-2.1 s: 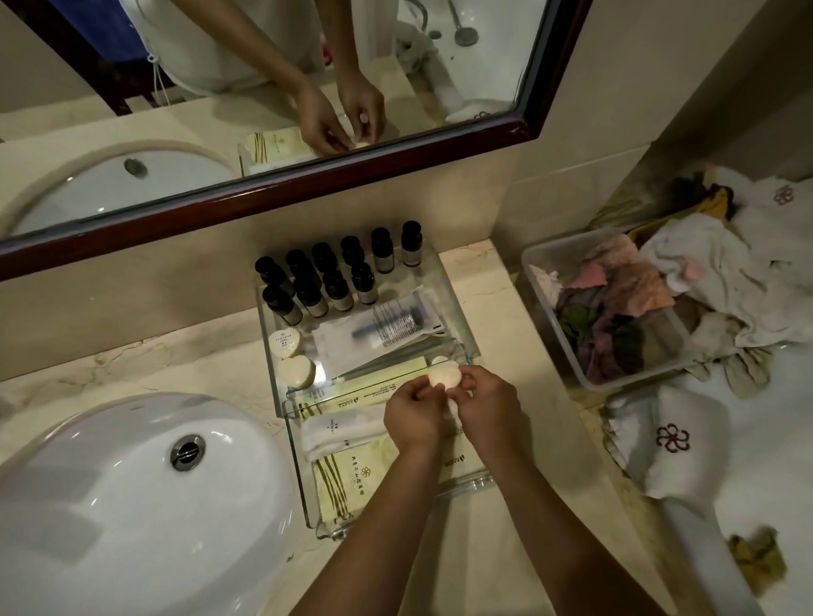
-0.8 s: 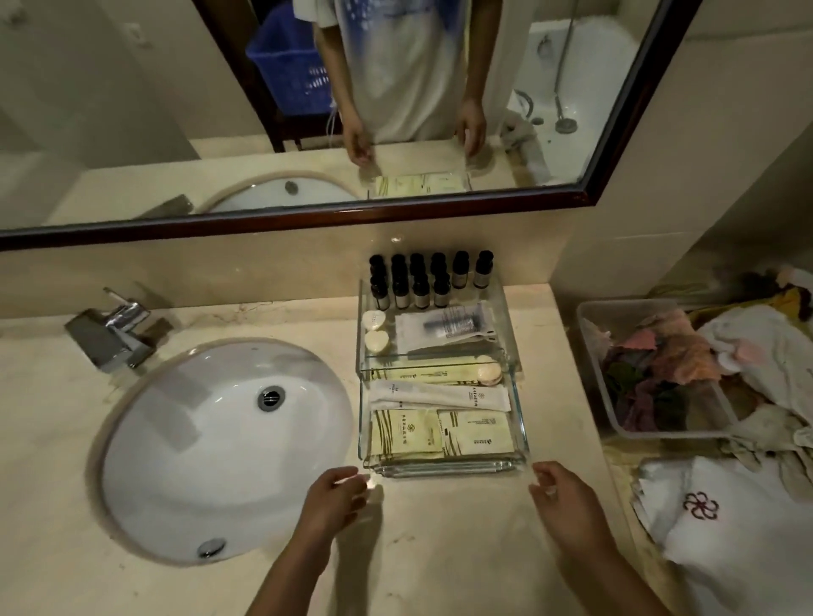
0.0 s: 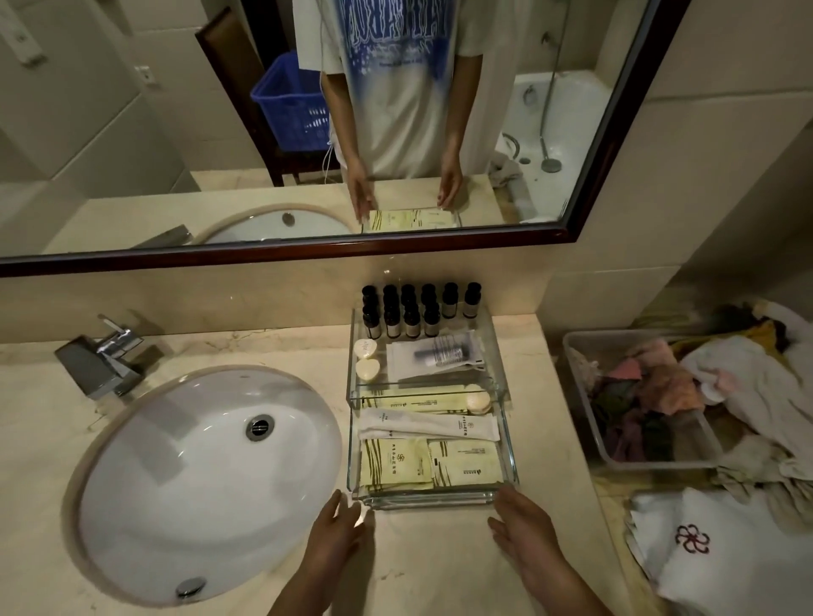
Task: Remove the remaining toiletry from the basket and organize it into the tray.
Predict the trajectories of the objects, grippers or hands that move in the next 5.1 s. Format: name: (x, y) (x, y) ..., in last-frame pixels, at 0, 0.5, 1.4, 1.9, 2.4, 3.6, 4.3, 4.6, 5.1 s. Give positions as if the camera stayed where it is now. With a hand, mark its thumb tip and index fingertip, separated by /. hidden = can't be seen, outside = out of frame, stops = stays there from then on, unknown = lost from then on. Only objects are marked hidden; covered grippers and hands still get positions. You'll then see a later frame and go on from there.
clear acrylic drawer tray: (431, 450) (431, 440) (425, 388) (426, 370) stops
left hand: (362, 498)/(350, 487) (359, 479)/(371, 478) (354, 410)/(362, 414) (357, 389)/(360, 394) (359, 392)/(362, 393) (428, 363)/(430, 332) (396, 375)/(397, 341) (350, 422)/(345, 390) outside
right hand: (491, 500)/(494, 486) (490, 482)/(516, 467) (501, 411)/(497, 408) (497, 384)/(491, 389) (497, 381)/(492, 389) (471, 355)/(482, 349) (485, 351)/(500, 338) (474, 356)/(477, 343) (141, 612)/(146, 591)

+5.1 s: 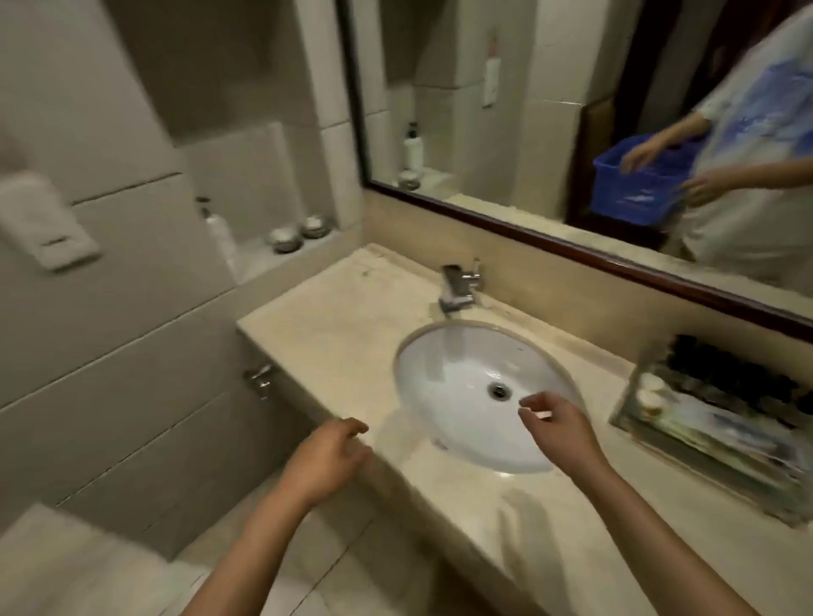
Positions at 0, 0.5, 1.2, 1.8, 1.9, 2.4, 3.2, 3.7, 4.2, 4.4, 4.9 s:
left hand: (371, 445)/(369, 423) outside outside unknown
right hand: (520, 407)/(517, 402) outside outside outside outside outside outside outside outside outside outside

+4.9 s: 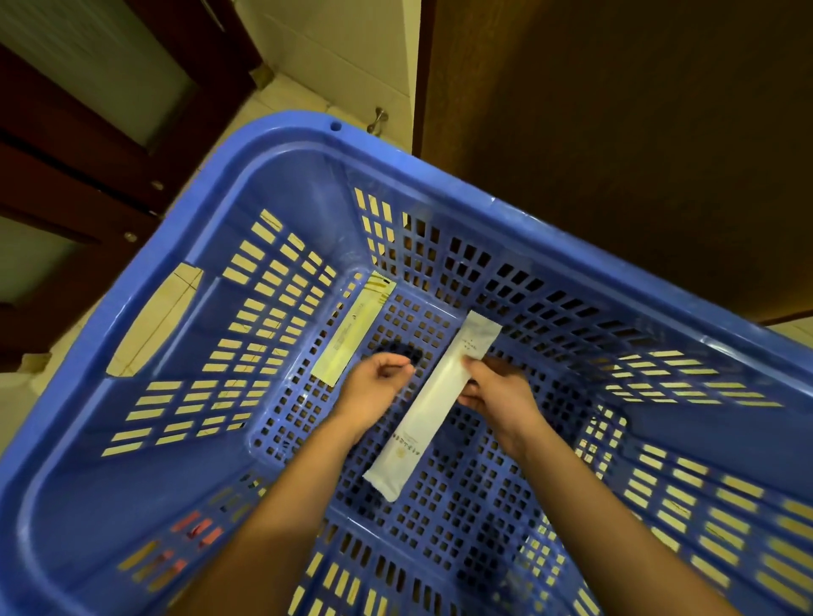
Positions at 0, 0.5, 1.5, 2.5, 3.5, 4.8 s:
long white toiletry packet: (432, 405) (429, 407) (501, 520) hidden hidden hidden
long yellow toiletry packet: (353, 330) (357, 321) (424, 437) hidden hidden hidden
left hand: (410, 366)/(411, 360) (357, 342)/(335, 322) (443, 457)/(446, 433) unknown
right hand: (461, 358)/(454, 363) (447, 357)/(439, 362) (492, 421)/(480, 441) unknown

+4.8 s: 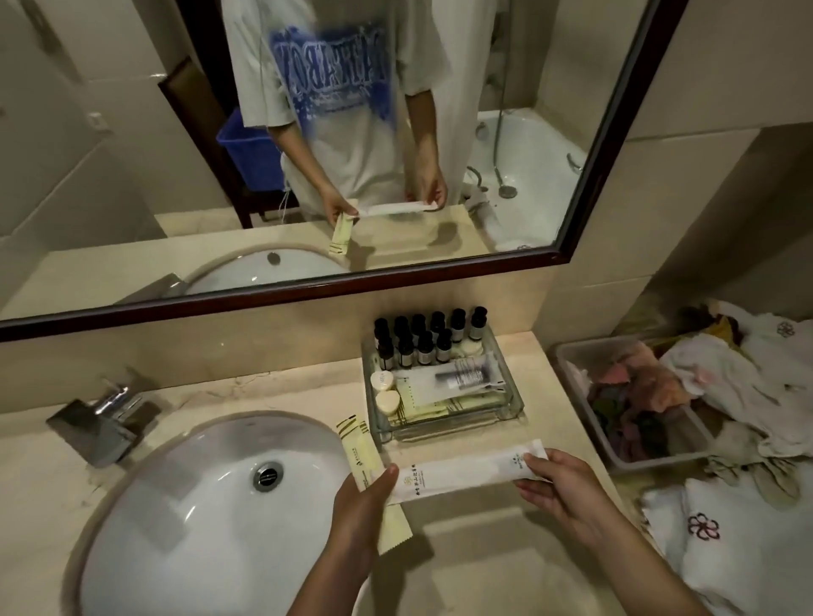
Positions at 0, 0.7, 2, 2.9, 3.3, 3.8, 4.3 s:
clear acrylic drawer tray: (442, 395) (442, 395) (442, 395) (443, 392) (444, 406) (454, 438) (462, 473)
long white toiletry packet: (466, 471) (457, 441) (449, 440) (425, 512) (429, 502) (438, 492) (440, 512)
long yellow toiletry packet: (373, 483) (380, 455) (368, 448) (342, 498) (361, 480) (365, 472) (362, 488)
left hand: (397, 471)/(393, 466) (404, 449)/(400, 442) (386, 440)/(374, 438) (367, 493)/(367, 489) (394, 471)/(385, 472) (391, 467)/(385, 458) (387, 486)/(386, 465)
right hand: (521, 460)/(519, 458) (508, 423)/(506, 421) (507, 432)/(505, 429) (477, 418)/(475, 415) (482, 432)/(475, 434) (494, 464)/(486, 466) (513, 521)/(507, 531)

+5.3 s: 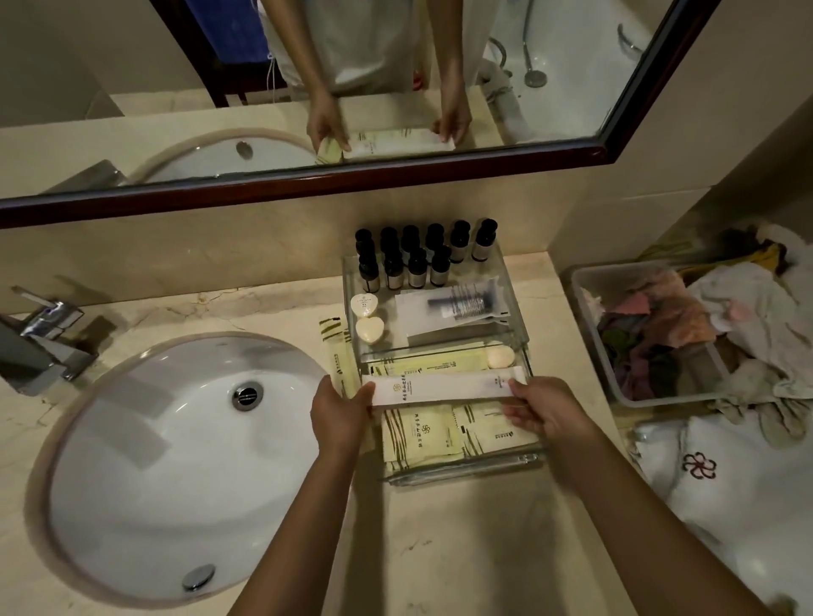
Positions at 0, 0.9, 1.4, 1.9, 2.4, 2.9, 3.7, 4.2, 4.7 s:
long white toiletry packet: (445, 386) (454, 385) (448, 385) (443, 386) (443, 386) (438, 381) (433, 381) (461, 372) (461, 372)
long yellow toiletry packet: (346, 378) (373, 348) (449, 373) (438, 358) (426, 352) (435, 349) stops
left hand: (368, 381)/(351, 375) (383, 370)/(360, 381) (429, 410)/(416, 366) (396, 395)/(401, 383) (407, 415)/(410, 398) (406, 418)/(407, 398) (412, 397)/(404, 370) (425, 413)/(402, 375) (395, 448)/(373, 448)
right hand: (507, 383)/(508, 388) (517, 364)/(531, 384) (472, 371)/(474, 366) (482, 368)/(479, 361) (483, 358)/(476, 357) (455, 386)/(449, 379) (461, 408)/(444, 388) (451, 406)/(459, 364) (558, 419)/(546, 432)

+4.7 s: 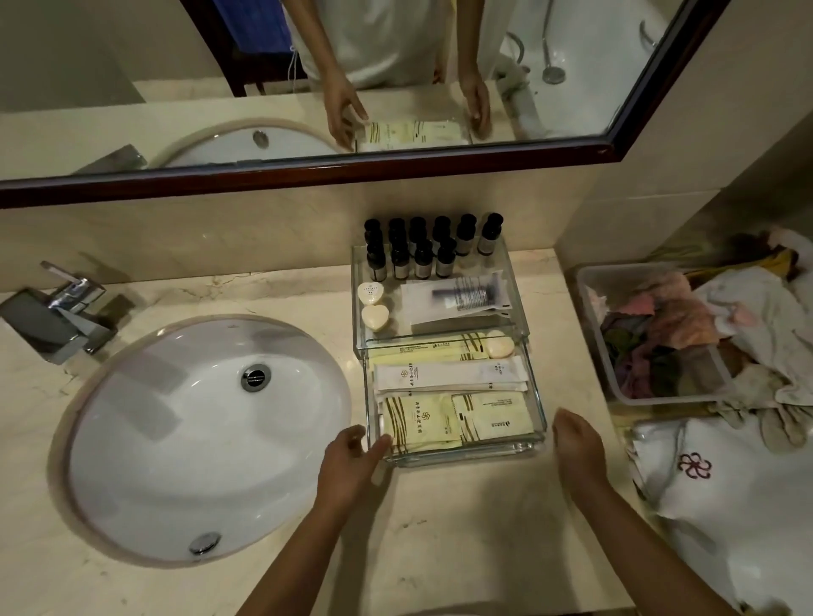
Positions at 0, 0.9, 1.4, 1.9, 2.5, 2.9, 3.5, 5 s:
clear acrylic drawer tray: (453, 400) (454, 398) (449, 374) (448, 367) (449, 368) (447, 366) (443, 351) (442, 349)
left hand: (394, 430)/(373, 430) (376, 443)/(379, 445) (370, 414)/(375, 420) (388, 384)/(364, 389) (433, 397)/(407, 353) (448, 402)/(421, 371) (406, 402)/(373, 363) (395, 378)/(385, 362)
right hand: (553, 410)/(541, 422) (539, 412)/(533, 402) (531, 385)/(528, 378) (526, 381)/(525, 375) (533, 388)/(533, 378) (534, 388)/(531, 382) (523, 374)/(522, 371) (503, 387)/(525, 350)

